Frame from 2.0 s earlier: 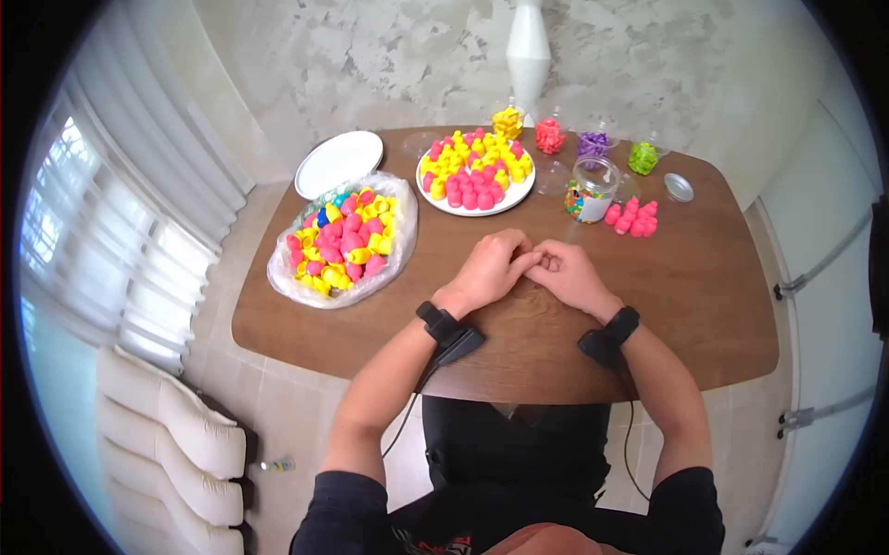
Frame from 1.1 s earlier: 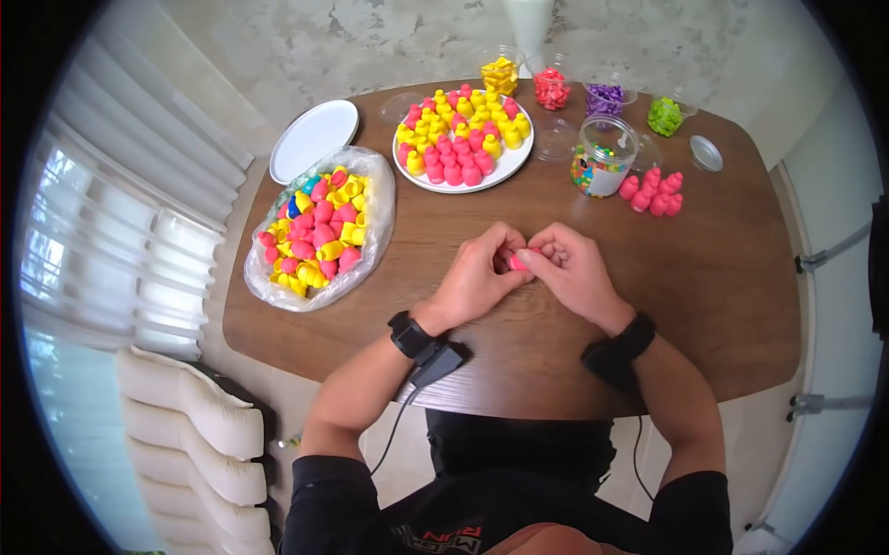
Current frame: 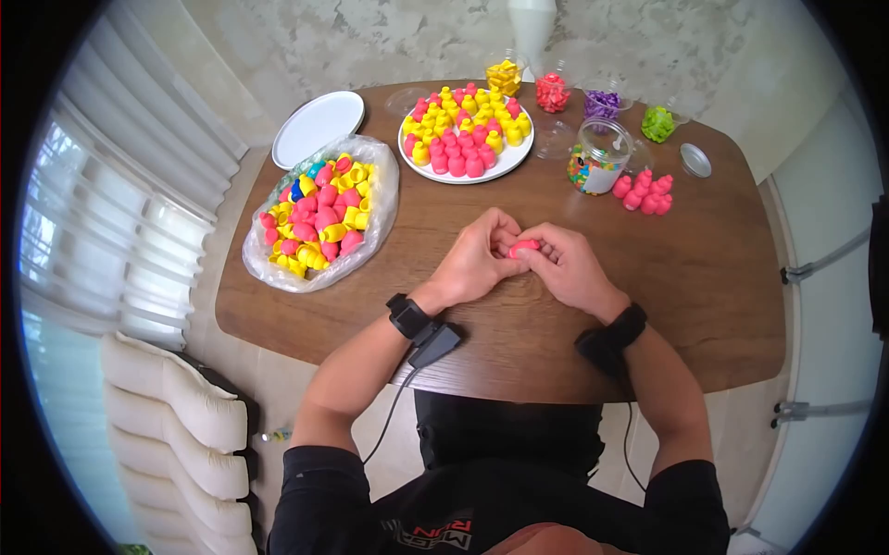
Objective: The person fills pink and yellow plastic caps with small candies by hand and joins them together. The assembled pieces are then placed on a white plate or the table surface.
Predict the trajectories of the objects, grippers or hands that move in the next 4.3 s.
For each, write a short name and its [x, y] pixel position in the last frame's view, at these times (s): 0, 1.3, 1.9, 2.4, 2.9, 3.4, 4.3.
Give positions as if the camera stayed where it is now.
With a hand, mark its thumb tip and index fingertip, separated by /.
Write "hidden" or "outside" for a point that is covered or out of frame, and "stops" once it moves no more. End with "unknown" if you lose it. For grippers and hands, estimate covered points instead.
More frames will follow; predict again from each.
pink plastic capsule toy: [524, 247] [513, 230] [602, 121] [621, 142] [605, 164] [526, 202] [526, 233]
clear jar of colorful candies: [599, 157] [599, 157] [599, 157] [603, 161] [591, 177] stops
left hand: [528, 262]/[516, 236] [515, 239]/[513, 220] [601, 136]/[604, 116] [619, 155]/[614, 139] [607, 176]/[598, 162] [533, 201]/[528, 197] [517, 216]/[519, 239]
right hand: [518, 252]/[522, 245] [540, 221]/[537, 231] [537, 230]/[535, 235] [534, 235]/[534, 241] [531, 237]/[534, 240] [547, 224]/[541, 223] [528, 242]/[526, 222]

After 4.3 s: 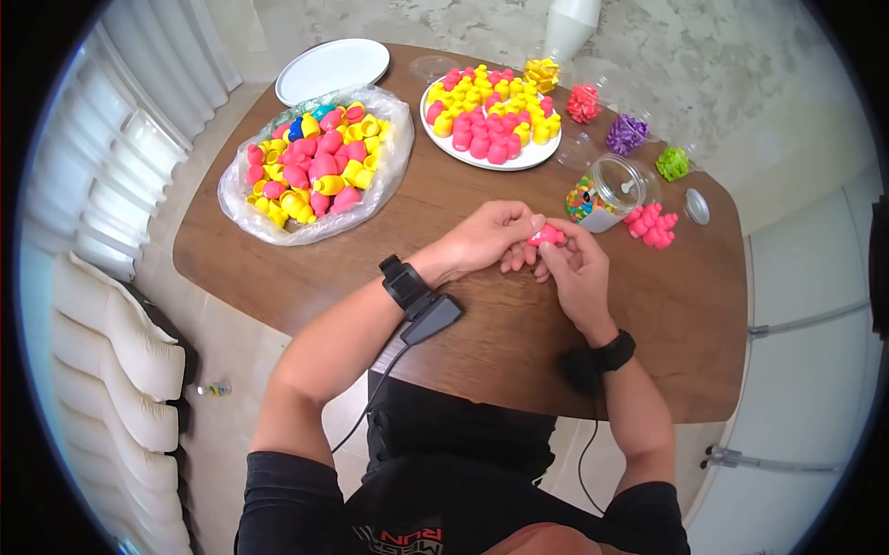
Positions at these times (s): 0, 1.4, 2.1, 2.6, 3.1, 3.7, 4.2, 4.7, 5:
pink plastic capsule toy: [546, 236] [651, 276] [662, 279] stops
pink plastic capsule toy: [497, 153] [497, 153] [497, 153] [503, 180] [499, 180] [529, 224] [530, 230] [533, 238] [548, 256]
left hand: [540, 217]/[535, 240] [480, 173]/[472, 161] [482, 186]/[470, 180] [512, 197]/[511, 169] [511, 193]/[502, 171] [543, 229]/[536, 221] [541, 243]/[535, 218] [541, 256]/[543, 234] [546, 272]/[549, 251]
right hand: [543, 245]/[544, 224] [642, 277]/[650, 276] [540, 261]/[548, 245] [539, 262]/[538, 267] [542, 262]/[542, 268] [611, 234]/[627, 218] [607, 223]/[644, 192] [617, 221]/[640, 201] [544, 261]/[557, 257]

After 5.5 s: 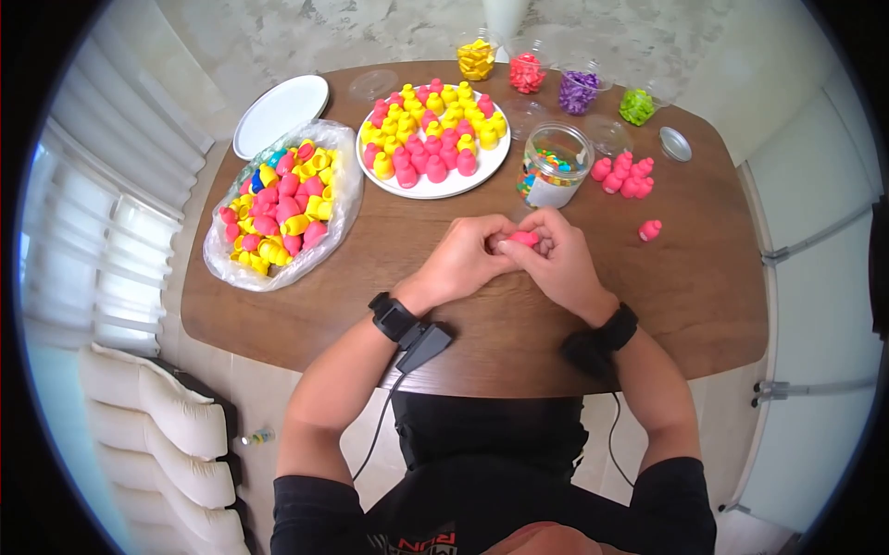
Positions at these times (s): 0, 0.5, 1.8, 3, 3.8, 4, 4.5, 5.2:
pink plastic capsule toy: [524, 239] [521, 234] [555, 136] [521, 223] [522, 230] [528, 231] [528, 227] [588, 217]
left hand: [520, 257]/[520, 238] [520, 251]/[522, 236] [565, 149]/[557, 129] [505, 210]/[509, 222] [509, 219]/[507, 235] [512, 224]/[510, 234] [513, 215]/[509, 225] [471, 183]/[467, 191]

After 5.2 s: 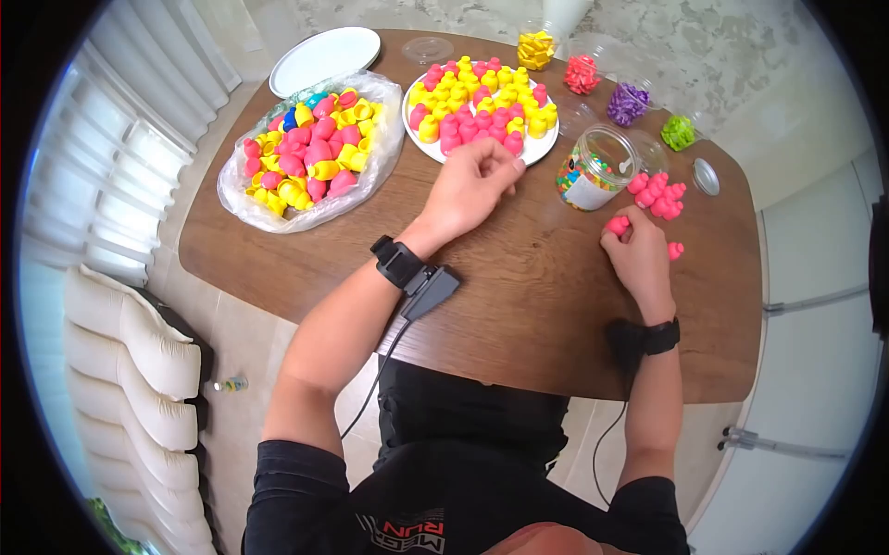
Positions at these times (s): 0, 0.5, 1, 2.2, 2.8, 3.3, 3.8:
pink plastic capsule toy: [618, 225] [628, 221] [637, 218] stops
pink plastic capsule toy: [450, 143] [455, 138] [489, 140] [557, 236] [552, 229] [543, 208] [552, 173]
left hand: [520, 164]/[513, 172] [465, 138]/[453, 123] [506, 147]/[503, 131] [555, 255]/[548, 246] [554, 245]/[555, 228] [552, 224]/[549, 210] [562, 170]/[560, 164]
right hand: [609, 232]/[619, 225] [621, 207]/[632, 207] [561, 234]/[567, 233] [556, 232]/[554, 228] [577, 215]/[562, 222] [566, 222]/[558, 229] [566, 225]/[560, 233]

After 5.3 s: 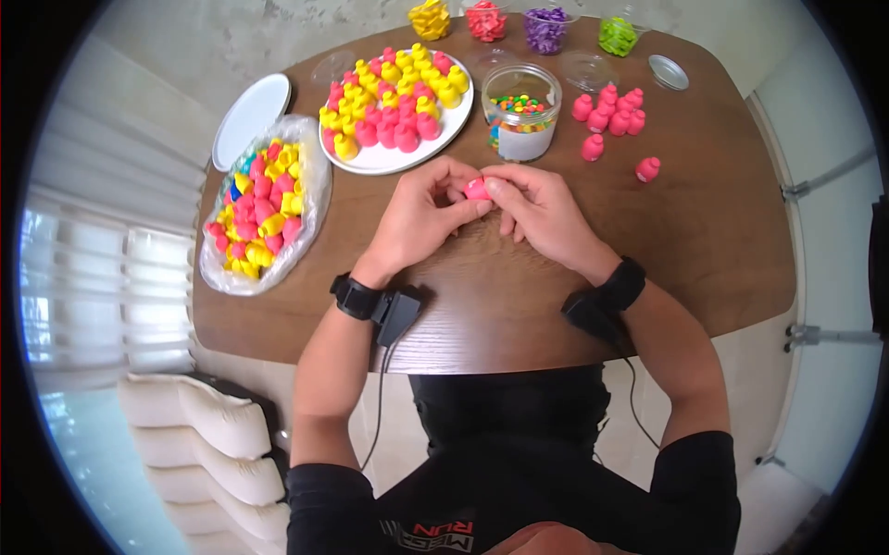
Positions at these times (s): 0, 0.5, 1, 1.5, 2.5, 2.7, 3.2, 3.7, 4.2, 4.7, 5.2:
pink plastic capsule toy: [478, 189] [484, 194] [497, 193] [573, 156] [586, 153] stops
pink plastic capsule toy: [407, 139] [407, 139] [407, 139] [407, 139] [402, 137] [428, 143] [493, 206] stops
left hand: [487, 203]/[481, 181] [487, 207]/[485, 189] [488, 221]/[486, 185] [469, 197]/[464, 183] [403, 148]/[391, 126] [432, 157]/[427, 126] [487, 227]/[486, 192] [491, 225]/[486, 204] [494, 226]/[482, 215] stops
right hand: [490, 182]/[478, 184] [495, 183]/[492, 189] [484, 203]/[494, 192] [563, 164]/[571, 152] [510, 193]/[509, 184] [502, 195]/[505, 190] [483, 215]/[488, 203] [483, 212]/[487, 200] stops

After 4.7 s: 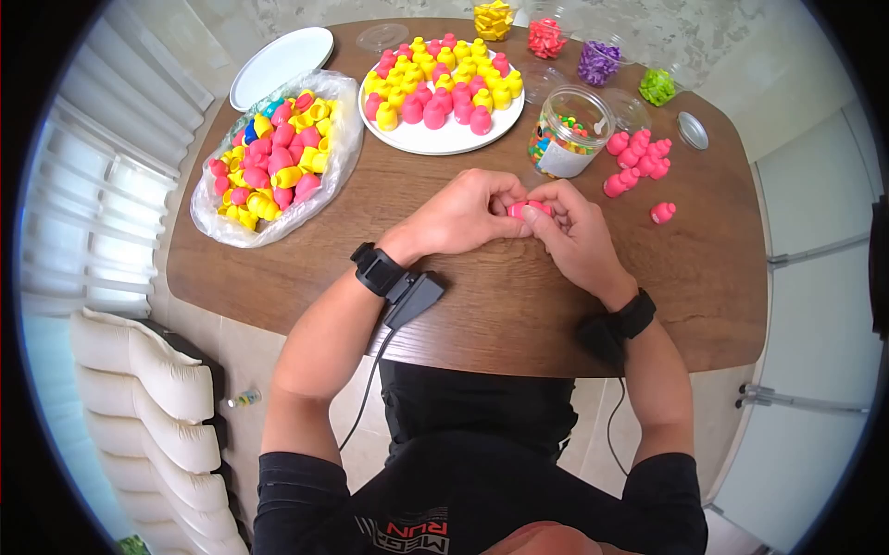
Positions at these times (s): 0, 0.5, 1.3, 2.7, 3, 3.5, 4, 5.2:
pink plastic capsule toy: [529, 210] [529, 211] [530, 210] [505, 111] [571, 89] [536, 141] [527, 191] [529, 196]
left hand: [530, 230]/[519, 217] [526, 229]/[521, 217] [525, 229]/[522, 217] [518, 118]/[518, 104] [582, 104]/[579, 74] [548, 149]/[541, 135] [537, 189]/[526, 190] [528, 193]/[524, 194]
right hand: [527, 212]/[530, 205] [526, 212]/[529, 205] [527, 212]/[530, 207] [542, 190]/[538, 199] [543, 194]/[538, 200] [548, 196]/[548, 191] [524, 205]/[532, 188] [527, 208]/[524, 197]

